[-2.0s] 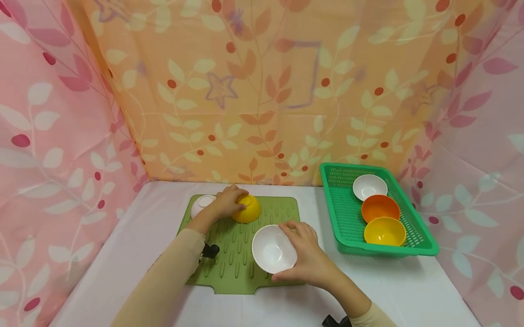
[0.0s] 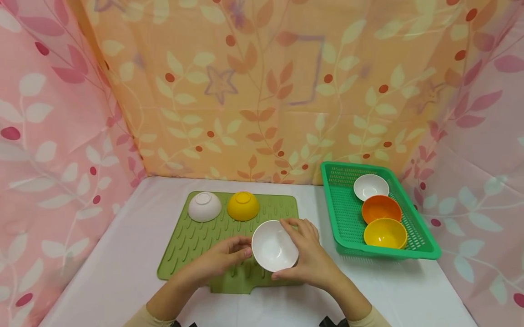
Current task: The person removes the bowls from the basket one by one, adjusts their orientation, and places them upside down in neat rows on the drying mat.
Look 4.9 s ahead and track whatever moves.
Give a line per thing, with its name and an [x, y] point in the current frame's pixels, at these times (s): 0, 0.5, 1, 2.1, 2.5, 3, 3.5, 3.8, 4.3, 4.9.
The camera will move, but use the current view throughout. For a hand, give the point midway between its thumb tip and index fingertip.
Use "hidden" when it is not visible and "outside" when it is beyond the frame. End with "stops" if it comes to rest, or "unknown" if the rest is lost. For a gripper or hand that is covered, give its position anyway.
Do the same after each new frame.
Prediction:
white bowl: [274, 246] [271, 248] [269, 248] [266, 241] [267, 242] [267, 241] [268, 236] [270, 218] [275, 207] [278, 209]
left hand: [253, 247] [253, 250] [253, 250] [253, 252] [254, 251] [253, 244] [254, 240] [258, 220] [265, 208] [268, 211]

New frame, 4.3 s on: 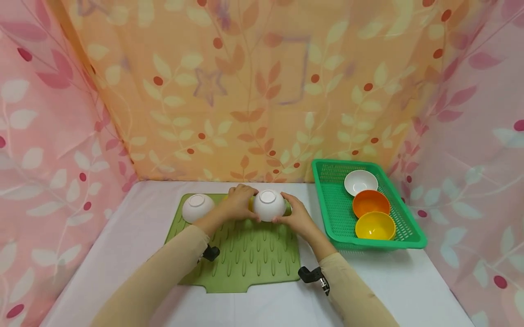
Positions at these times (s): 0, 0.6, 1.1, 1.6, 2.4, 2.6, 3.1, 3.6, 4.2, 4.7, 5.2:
left hand: [259, 208] [262, 210] [263, 207] [273, 198] stops
right hand: [275, 207] [277, 207] [278, 210] [277, 209] [273, 209] [293, 206] [358, 215] [376, 225] [379, 227] [376, 227] [373, 224]

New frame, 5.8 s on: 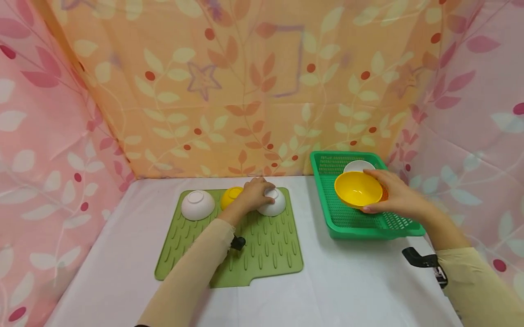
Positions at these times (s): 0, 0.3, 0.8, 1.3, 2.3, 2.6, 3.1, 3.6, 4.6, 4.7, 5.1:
yellow bowl: [359, 190] [321, 198] [283, 225] [271, 238] [268, 246] [265, 244] [264, 240] [262, 243] [262, 239] [263, 239] [265, 231]
left hand: [274, 195] [274, 195] [274, 195] [272, 187] [239, 244] [244, 247] [248, 248] [250, 251] [249, 249] [249, 248] [246, 236]
right hand: [363, 191] [327, 201] [287, 227] [275, 239] [273, 248] [270, 247] [271, 244] [269, 245] [269, 238] [269, 238] [272, 231]

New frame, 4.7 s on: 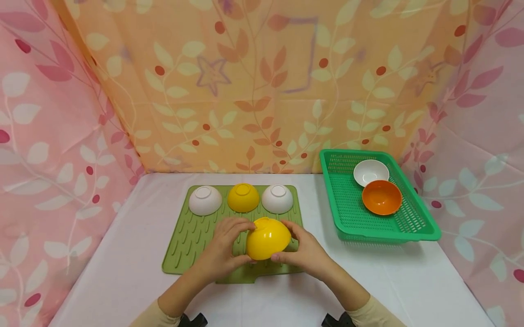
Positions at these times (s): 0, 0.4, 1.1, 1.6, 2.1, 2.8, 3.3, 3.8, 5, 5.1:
yellow bowl: [269, 239] [271, 231] [263, 234] [240, 232] [195, 233] stops
left hand: [255, 246] [251, 235] [249, 236] [226, 233] [181, 235] [177, 240] [180, 239] [185, 231] [189, 231] [190, 230]
right hand: [275, 237] [278, 231] [276, 233] [249, 232] [204, 233] [199, 238] [201, 238] [202, 239] [216, 214] [225, 207]

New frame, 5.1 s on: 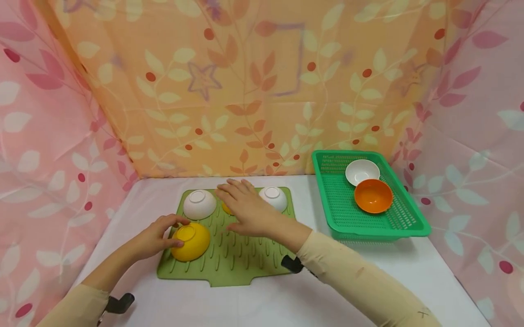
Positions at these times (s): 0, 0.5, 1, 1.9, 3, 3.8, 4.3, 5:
orange bowl: [373, 196] [373, 196] [373, 196] [367, 196] [363, 183] [324, 174] [288, 208] [267, 235]
right hand: [219, 210] [290, 180] [355, 175] [373, 195] [370, 185] [333, 176] [296, 210] [273, 237]

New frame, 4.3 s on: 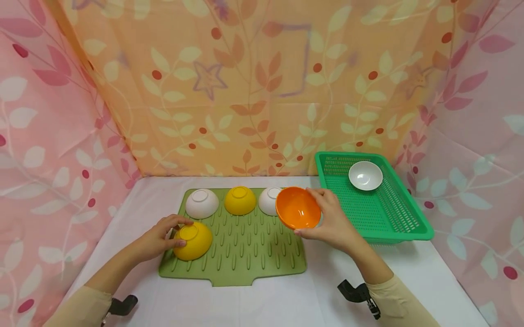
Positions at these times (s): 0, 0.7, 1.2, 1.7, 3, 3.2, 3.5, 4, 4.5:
orange bowl: [298, 209] [275, 235] [273, 238] [271, 239] [267, 237] [262, 236] [255, 227] [266, 233] [269, 235]
left hand: [187, 235] [187, 235] [191, 230] [237, 230] [255, 239] [252, 238] [250, 236] [257, 244] [259, 239]
right hand: [300, 211] [276, 238] [274, 241] [273, 242] [272, 242] [274, 241] [276, 230] [274, 232] [278, 230]

